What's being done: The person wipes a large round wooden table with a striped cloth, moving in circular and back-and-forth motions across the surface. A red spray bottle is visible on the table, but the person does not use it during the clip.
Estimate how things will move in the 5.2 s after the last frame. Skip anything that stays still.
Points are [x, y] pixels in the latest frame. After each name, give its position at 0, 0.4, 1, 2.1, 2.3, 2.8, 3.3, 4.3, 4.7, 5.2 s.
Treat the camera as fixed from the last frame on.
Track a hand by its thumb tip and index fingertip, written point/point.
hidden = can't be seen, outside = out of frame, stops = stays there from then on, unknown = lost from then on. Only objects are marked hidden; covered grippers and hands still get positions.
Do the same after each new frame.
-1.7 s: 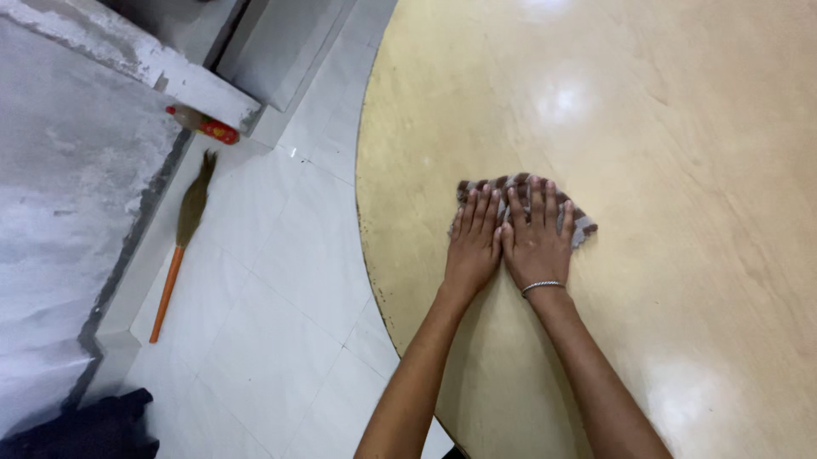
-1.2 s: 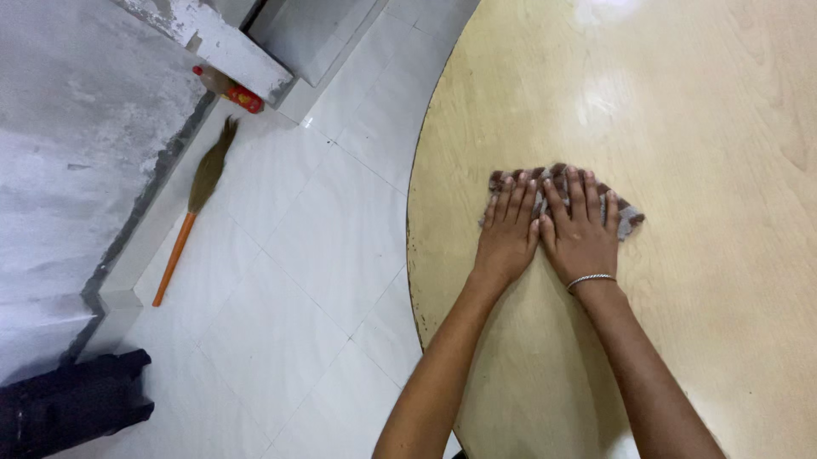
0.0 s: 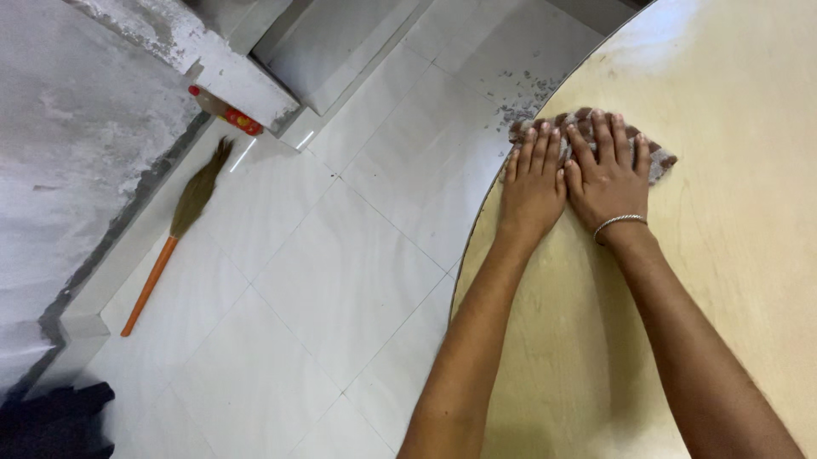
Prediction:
brown and white striped cloth: [587, 148] [552, 218] [518, 306] outside outside outside [720, 397] outside outside outside
left hand: [561, 170]/[553, 131] [529, 237]/[518, 198] [502, 325]/[485, 288] outside outside outside/[716, 444] [672, 399]/[678, 350] outside outside outside
right hand: [571, 163]/[573, 124] [536, 234]/[533, 195] [505, 325]/[502, 284] outside outside outside [689, 414]/[718, 373] outside outside outside

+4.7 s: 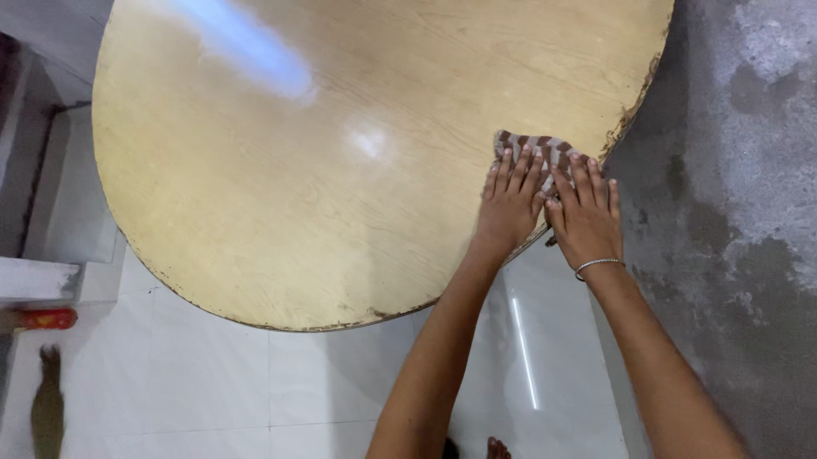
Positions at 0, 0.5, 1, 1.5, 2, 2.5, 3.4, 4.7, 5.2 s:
brown and white striped cloth: [546, 173] [593, 144] [661, 43] [641, 93] [547, 186] [463, 250] [264, 232] [410, 281] [529, 225]
left hand: [540, 194]/[537, 155] [586, 171]/[587, 129] [650, 78]/[652, 36] [627, 122]/[633, 81] [535, 209]/[537, 173] [445, 272]/[439, 237] [258, 254]/[246, 229] [408, 301]/[387, 267] [525, 246]/[509, 209]
right hand: [548, 202]/[555, 166] [595, 175]/[611, 139] [668, 69]/[681, 37] [635, 121]/[657, 90] [536, 210]/[555, 173] [440, 276]/[453, 235] [239, 254]/[247, 221] [400, 308]/[399, 271] [528, 245]/[527, 210]

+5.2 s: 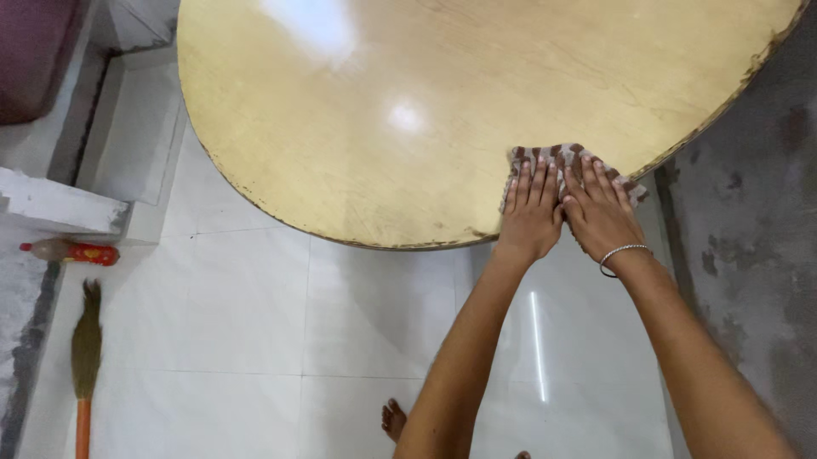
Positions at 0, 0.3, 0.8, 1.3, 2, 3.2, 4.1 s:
brown and white striped cloth: [569, 182] [591, 165] [600, 98] [624, 9] outside outside outside
left hand: [562, 203]/[551, 165] [571, 186]/[566, 145] [578, 119]/[571, 82] [604, 33]/outside outside outside outside
right hand: [567, 199]/[569, 168] [578, 183]/[584, 149] [587, 109]/[592, 80] [614, 17]/outside outside outside outside

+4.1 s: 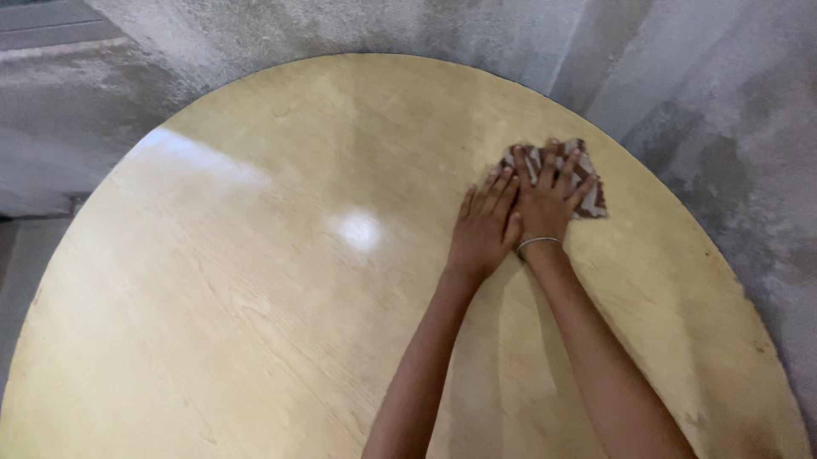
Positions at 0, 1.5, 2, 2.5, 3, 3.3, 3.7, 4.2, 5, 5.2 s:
brown and white striped cloth: [551, 181] [411, 301] [311, 333] [348, 294] [384, 373] [380, 390] outside [296, 454] [296, 443] [286, 371]
left hand: [518, 215]/[512, 178] [282, 371]/[261, 345] [280, 423]/[252, 396] [269, 424]/[241, 396] [260, 424]/[237, 393] [245, 437]/[237, 404] outside outside/[188, 456] outside/[216, 427] outside/[207, 428]
right hand: [518, 190]/[519, 149] [395, 348]/[371, 300] [287, 362]/[271, 324] [308, 316]/[327, 264] [358, 394]/[355, 343] [344, 388]/[371, 349] outside outside/[275, 419] outside/[271, 413] [259, 383]/[268, 341]

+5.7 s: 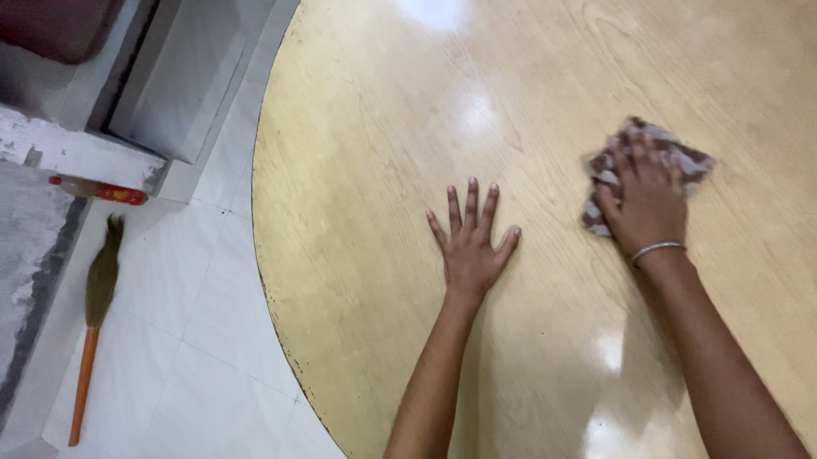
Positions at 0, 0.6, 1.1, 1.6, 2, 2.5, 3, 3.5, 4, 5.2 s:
brown and white striped cloth: [645, 175] [618, 246] [596, 282] outside [721, 363] [594, 297] [479, 287] [455, 247] [552, 221] [454, 196]
left hand: [518, 231]/[494, 186] [529, 250]/[498, 204] [568, 349]/[542, 309] [660, 396]/[645, 350] [689, 395]/[689, 348] [561, 324]/[561, 281] [411, 263]/[408, 235] [419, 260]/[409, 226] [422, 256]/[414, 226] [383, 210]/[372, 180]
right hand: [598, 187]/[618, 138] [576, 252]/[603, 205] [557, 302]/[563, 252] [774, 362]/outside [650, 377]/[679, 331] [542, 315]/[556, 269] [445, 306]/[444, 260] [424, 266]/[427, 223] [508, 228]/[537, 184] [432, 223]/[416, 180]

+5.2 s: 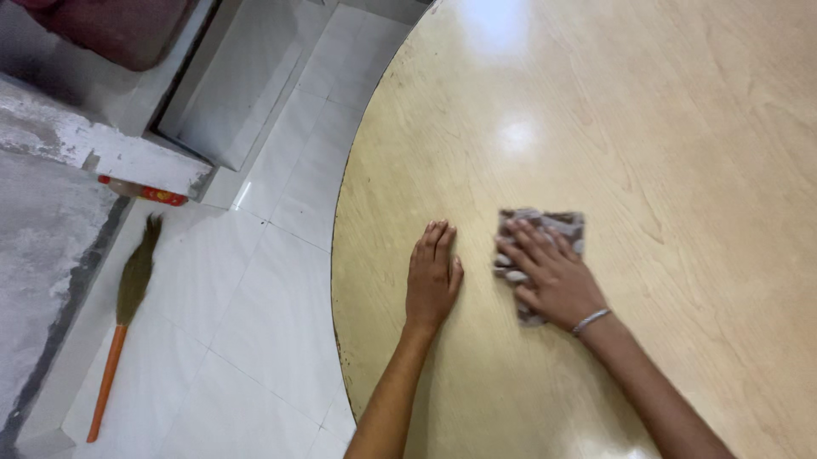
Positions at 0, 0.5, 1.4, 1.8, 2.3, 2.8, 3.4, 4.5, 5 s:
brown and white striped cloth: [540, 256] [500, 205] [490, 221] [490, 137] [432, 111] [409, 156] [383, 261] [588, 293] [664, 304]
left hand: [458, 258]/[450, 226] [465, 257]/[454, 225] [433, 243]/[436, 223] [399, 206]/[389, 177] [389, 226]/[374, 189] [384, 232]/[372, 197] [363, 297]/[342, 271] [510, 327]/[497, 291] [499, 324]/[486, 290]
right hand: [511, 280]/[500, 234] [470, 229]/[466, 184] [462, 245]/[462, 208] [449, 149]/[458, 114] [397, 133]/[400, 99] [375, 182]/[372, 149] [366, 297]/[353, 265] [538, 295]/[564, 259] [612, 302]/[636, 272]

